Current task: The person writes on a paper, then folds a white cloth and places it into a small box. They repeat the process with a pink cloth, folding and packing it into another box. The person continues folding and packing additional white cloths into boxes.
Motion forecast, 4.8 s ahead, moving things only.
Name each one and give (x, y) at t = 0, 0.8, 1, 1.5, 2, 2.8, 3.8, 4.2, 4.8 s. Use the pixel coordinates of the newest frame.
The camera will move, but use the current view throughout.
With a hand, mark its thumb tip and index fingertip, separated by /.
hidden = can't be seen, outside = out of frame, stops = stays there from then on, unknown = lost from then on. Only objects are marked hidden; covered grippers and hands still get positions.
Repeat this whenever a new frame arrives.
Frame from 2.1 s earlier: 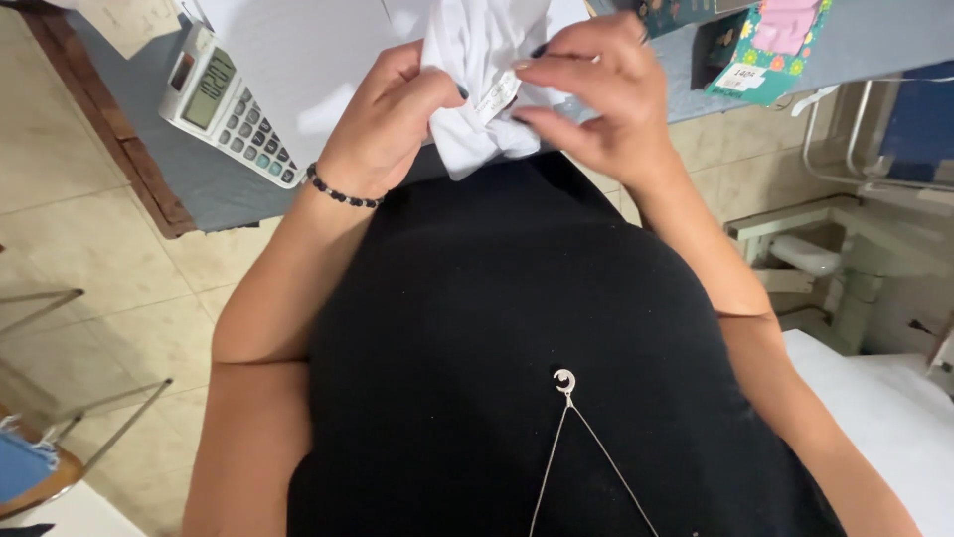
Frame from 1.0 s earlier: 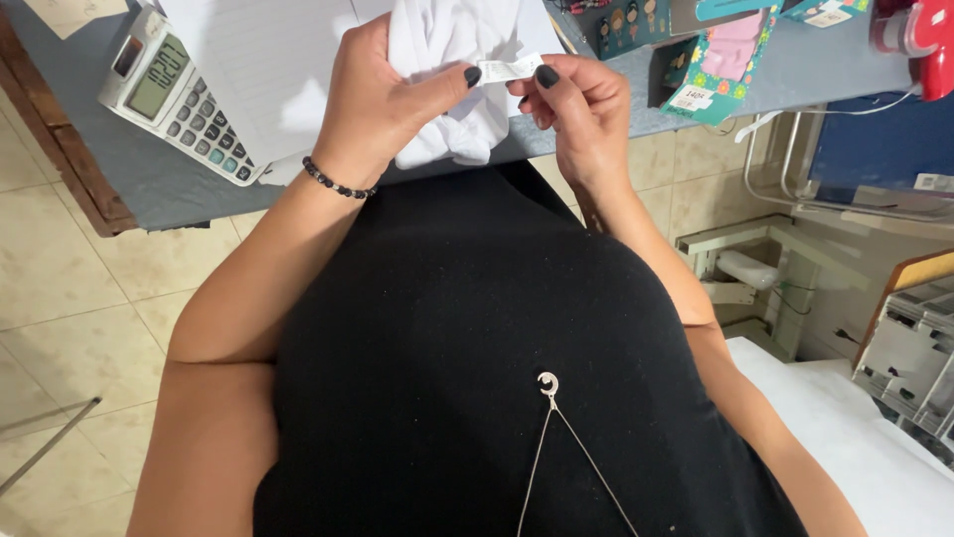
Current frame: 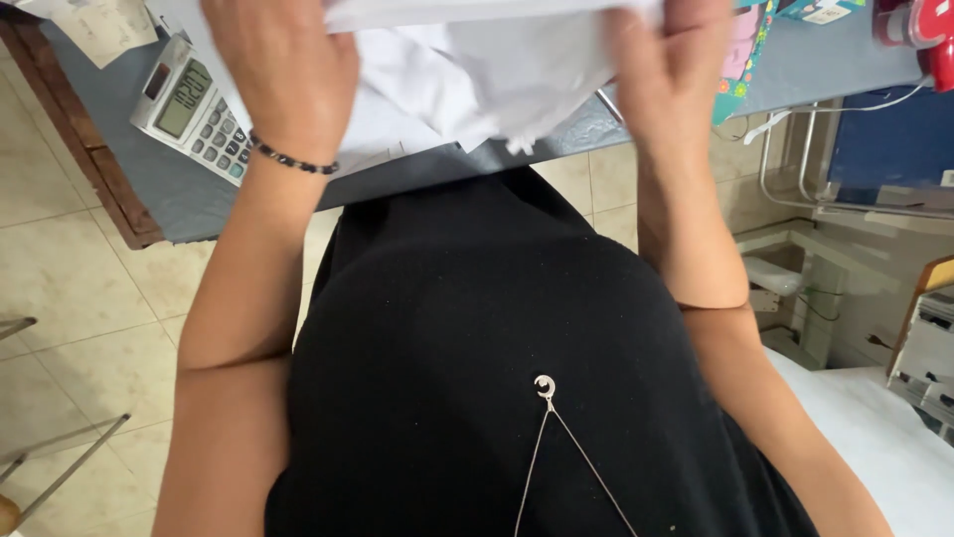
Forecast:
white cloth underwear: (484, 63) (467, 156) (440, 129) (437, 52) (415, 69) outside (506, 193) (523, 192) (670, 152)
right hand: (618, 7)/(615, 1) (645, 126)/(633, 112) (631, 174)/(624, 144) (597, 57)/(641, 61) (463, 131)/(462, 91) (462, 24)/outside (534, 181)/(519, 184) (552, 179)/(536, 179) (696, 171)/(703, 140)

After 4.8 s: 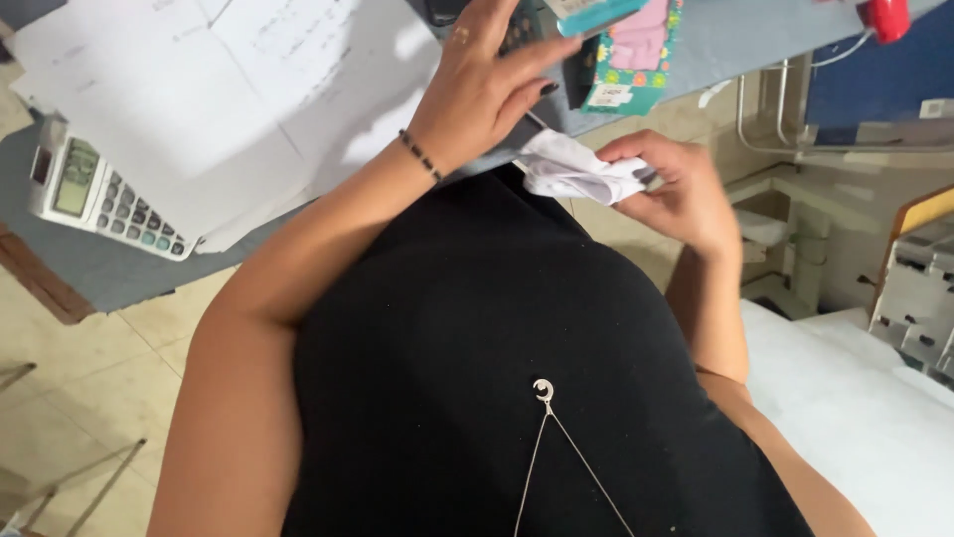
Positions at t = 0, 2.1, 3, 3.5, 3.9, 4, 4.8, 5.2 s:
green floral window box labeled 1405: (632, 57) (632, 57) (627, 69) (642, 65) (640, 62) (647, 67) (695, 75) (682, 89)
teal floral window box labeled 1407: (569, 21) (622, 15) stops
left hand: (541, 72)/(564, 42) (575, 20)/(599, 11) (643, 99)/(653, 99) (623, 103)/(631, 98) (624, 97)/(641, 87) (634, 96)/(647, 88) (684, 99)/(726, 64) (644, 109)/(680, 89)
right hand: (606, 186)/(609, 154) outside/(731, 18) (643, 112)/(655, 131) (634, 145)/(634, 157) (640, 133)/(688, 37) (662, 107)/(683, 56) (658, 119)/(658, 92) (719, 106)/(728, 94)

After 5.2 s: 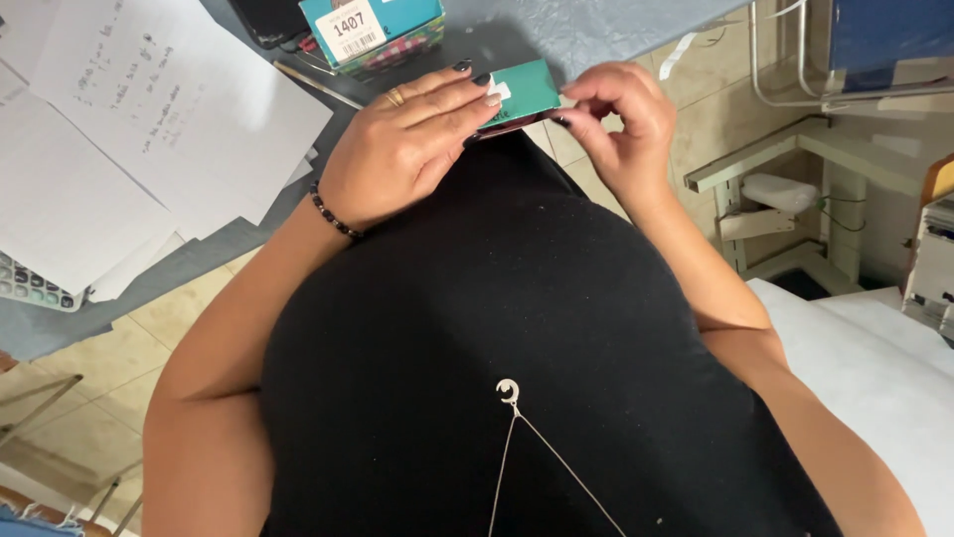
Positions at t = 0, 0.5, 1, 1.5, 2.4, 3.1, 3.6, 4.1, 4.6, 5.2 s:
pink cloth underwear with bow: hidden hidden hidden hidden hidden hidden (497, 141) (493, 131) (498, 122) (503, 115)
green floral window box labeled 1405: (514, 97) (507, 107) (501, 118) (496, 126) (501, 109) (508, 109) (494, 126) (493, 109) (503, 97) (519, 107)
left hand: (469, 127)/(495, 103) (473, 152)/(490, 113) (479, 172)/(475, 149) (472, 168)/(468, 142) (456, 149)/(453, 66) (479, 134)/(461, 69) (468, 158)/(421, 101) (471, 147)/(432, 110) (480, 146)/(452, 31) (492, 164)/(495, 51)
right hand: (557, 114)/(571, 96) (547, 121)/(555, 118) (541, 131)/(533, 124) (511, 159)/(519, 89) (518, 134)/(520, 65) (588, 58)/(561, 34) (549, 114)/(539, 100) (535, 120)/(541, 103) (523, 122)/(536, 73) (613, 79)/(610, 72)

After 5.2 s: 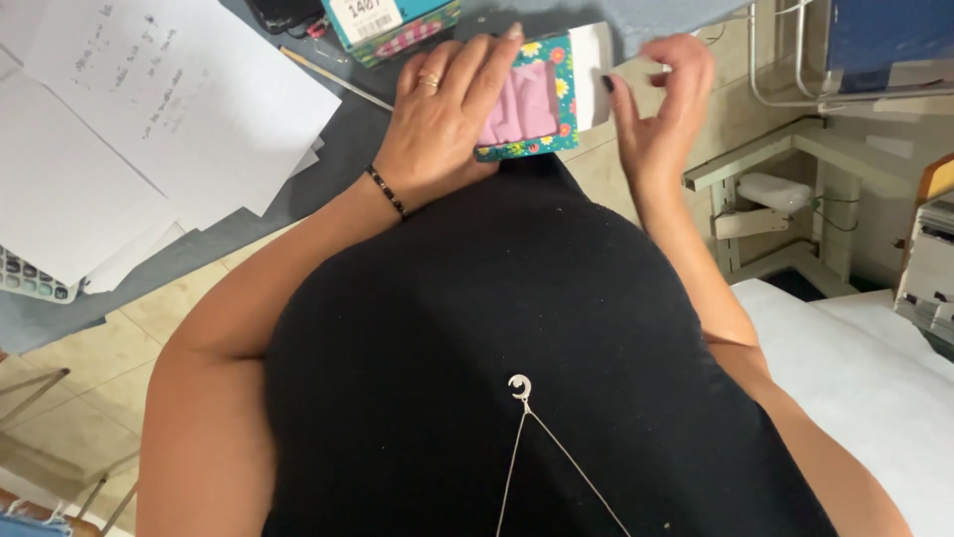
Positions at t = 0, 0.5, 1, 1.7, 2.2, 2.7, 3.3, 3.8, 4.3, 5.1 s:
pink cloth underwear with bow: (519, 104) (536, 132) (746, 8) (539, 71) (434, 225) (105, 226) (133, 198) (191, 172) (199, 179) (138, 172)
green floral window box labeled 1405: (529, 98) (552, 111) (565, 39) (556, 47) stops
left hand: (501, 157)/(511, 39) (520, 108)/(564, 83) (569, 110)/(586, 1) (579, 149)/(521, 125) (435, 263)/(417, 252) outside (96, 286)/outside (210, 174)/(172, 142) unknown
right hand: (629, 70)/(627, 64) (565, 153)/(541, 148) outside (609, 110)/(623, 78) (480, 263)/(469, 235) (274, 259)/(313, 178) (295, 156)/(235, 75) (262, 122)/(257, 125) (246, 111)/(239, 100) (230, 132)/(240, 134)

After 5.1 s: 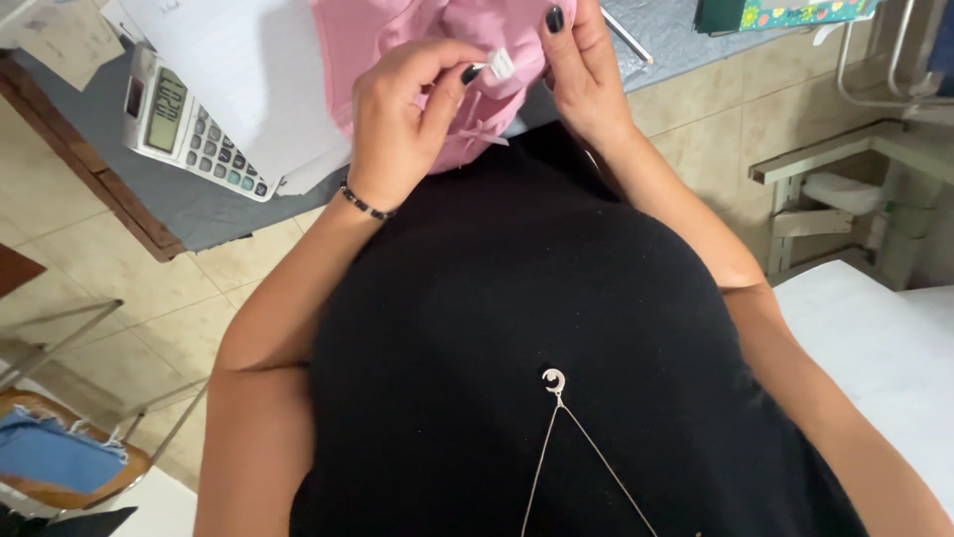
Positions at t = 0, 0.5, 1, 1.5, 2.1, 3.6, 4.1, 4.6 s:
pink cloth underwear with bow: (447, 52) (435, 51) (446, 31) (429, 34) (428, 42) (495, 71) (482, 109) (379, 41)
left hand: (463, 62)/(478, 57) (496, 99)/(512, 87) (483, 85)/(453, 55) (521, 85)/(518, 74) (548, 84)/(553, 74) (391, 159)/(339, 101) (310, 168)/(279, 129) (221, 142)/(234, 114)
right hand: (554, 17)/(538, 26) outside/(530, 19) outside/(547, 47) (533, 1)/(515, 35) outside/(503, 31) unknown

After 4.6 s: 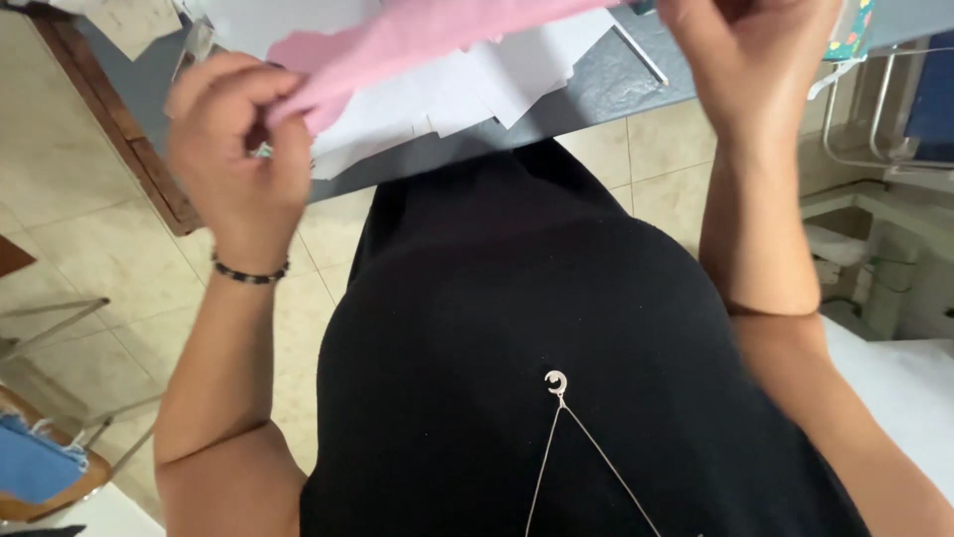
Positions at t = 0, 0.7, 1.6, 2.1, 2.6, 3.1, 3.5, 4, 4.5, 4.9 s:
pink cloth underwear with bow: (440, 33) (450, 44) outside (539, 61) (854, 104) outside (952, 23) (938, 24) (864, 95) (818, 93)
left hand: (281, 112)/(297, 87) (498, 93)/(528, 72) outside (519, 39)/(531, 13) outside outside outside outside outside (841, 14)/(860, 7)
right hand: outside/(730, 34) (492, 118)/(502, 120) outside (550, 71)/(532, 2) (893, 108)/(879, 81) outside outside outside (902, 74)/(859, 11) (850, 74)/(811, 26)

